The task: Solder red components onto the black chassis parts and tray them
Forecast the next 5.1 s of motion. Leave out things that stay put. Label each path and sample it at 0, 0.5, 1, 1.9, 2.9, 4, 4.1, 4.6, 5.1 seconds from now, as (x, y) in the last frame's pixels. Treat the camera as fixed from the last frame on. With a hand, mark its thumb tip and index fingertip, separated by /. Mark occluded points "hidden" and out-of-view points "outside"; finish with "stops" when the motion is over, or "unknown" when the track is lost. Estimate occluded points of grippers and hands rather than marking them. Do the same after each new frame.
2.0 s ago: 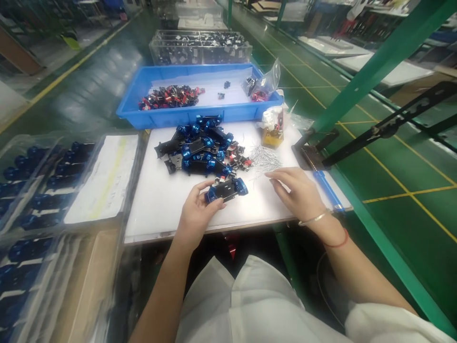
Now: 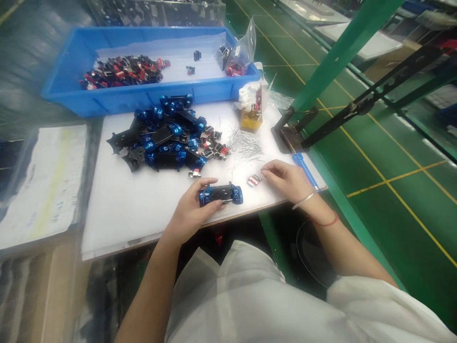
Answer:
black and blue toy car chassis: (221, 194) (222, 195) (219, 196) (220, 202) (217, 185) (211, 182) stops
small red component: (254, 179) (251, 183) (224, 198) (225, 200) hidden hidden hidden hidden hidden
blue-handled soldering iron: (302, 165) (302, 165) (302, 165) (302, 165) (301, 163) (269, 213) (268, 213) (267, 213) (270, 213)
left hand: (223, 201)/(215, 183) (225, 203)/(218, 184) (225, 207)/(221, 188) (220, 212)/(219, 192) (219, 187)/(214, 182) (214, 184)/(213, 180) stops
right hand: (263, 172)/(262, 175) (253, 186)/(253, 186) (232, 199)/(229, 198) (231, 205)/(225, 197) (307, 164)/(305, 166) (276, 227)/(267, 216) (275, 228)/(266, 216) (276, 229)/(266, 214) (282, 230)/(271, 214)

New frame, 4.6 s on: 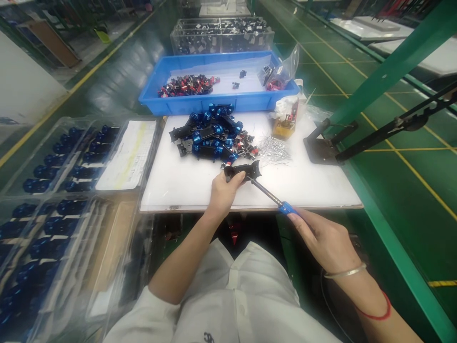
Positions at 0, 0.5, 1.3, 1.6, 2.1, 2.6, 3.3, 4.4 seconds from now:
black and blue toy car chassis: (241, 171) (241, 171) (241, 171) (241, 171) (241, 171) (241, 170) (242, 172) (273, 210)
blue-handled soldering iron: (287, 209) (292, 209) (290, 204) (289, 205) (307, 202) (290, 194) (292, 207) (296, 182)
right hand: (294, 217)/(286, 208) (300, 217)/(292, 208) (297, 213)/(288, 204) (296, 214)/(287, 204) (316, 210)/(304, 209) (292, 200)/(284, 204) (296, 213)/(286, 208) (293, 186)/(281, 185)

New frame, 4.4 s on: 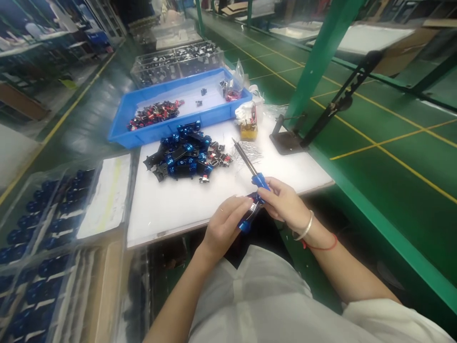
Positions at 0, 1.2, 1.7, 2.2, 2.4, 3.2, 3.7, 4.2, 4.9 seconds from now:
black and blue toy car chassis: (251, 212) (96, 303) outside outside outside stops
small red component: (253, 207) (92, 307) outside outside stops
blue-handled soldering iron: (260, 182) hidden hidden hidden (308, 173) (311, 160) (306, 162) (310, 165) (310, 165)
black and blue toy car chassis: (181, 169) (181, 169) (181, 169) (181, 169) (181, 169) (181, 169) (179, 168) (170, 174) (221, 195)
left hand: (243, 216)/(254, 203) (65, 338)/(67, 317) outside (104, 295)/(106, 281) (172, 211)/(175, 204) (192, 180)/(197, 167) (185, 179)/(192, 169) (182, 181)/(179, 167) (222, 206)/(210, 191)

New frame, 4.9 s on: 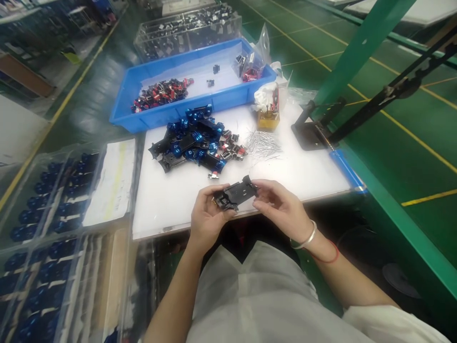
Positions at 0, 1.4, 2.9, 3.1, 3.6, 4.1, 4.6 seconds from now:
black and blue toy car chassis: (235, 194) (245, 195) (240, 189) stops
left hand: (237, 210)/(223, 189) (238, 202)/(234, 183) (237, 195)/(230, 178) (237, 195)/(230, 178) (236, 195)/(231, 177) stops
right hand: (254, 201)/(250, 185) (250, 175)/(254, 179) (277, 176)/(275, 178) (278, 176)/(274, 178) (266, 189)/(258, 190) (251, 198)/(240, 197) (250, 199)/(236, 199)

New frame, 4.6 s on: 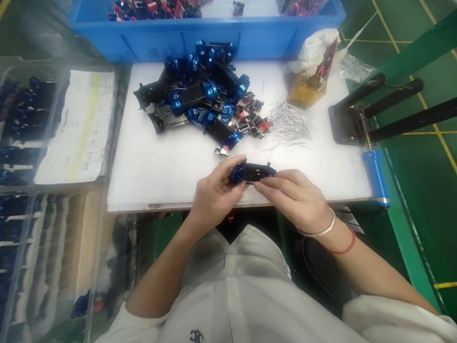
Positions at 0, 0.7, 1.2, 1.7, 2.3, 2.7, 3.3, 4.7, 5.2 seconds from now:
blue-handled soldering iron: (373, 170) (373, 170) (373, 170) (373, 170) (373, 170) (373, 170) (373, 170) (321, 203) (310, 202)
black and blue toy car chassis: (252, 172) (254, 172) (254, 171) (252, 168) (263, 204) (258, 210) (260, 204) (247, 167) (247, 166)
left hand: (245, 184)/(244, 159) (246, 183)/(243, 157) (248, 181)/(244, 156) (251, 177)/(239, 154) (265, 223)/(258, 196) (264, 221)/(263, 212) (262, 209)/(259, 201) (248, 164)/(242, 159) (247, 164)/(243, 158)
right hand: (267, 191)/(250, 189) (267, 189)/(254, 190) (267, 185)/(253, 187) (264, 182)/(256, 183) (272, 199)/(269, 206) (268, 206)/(269, 209) (277, 197)/(270, 188) (331, 220)/(317, 199) (318, 219)/(306, 198)

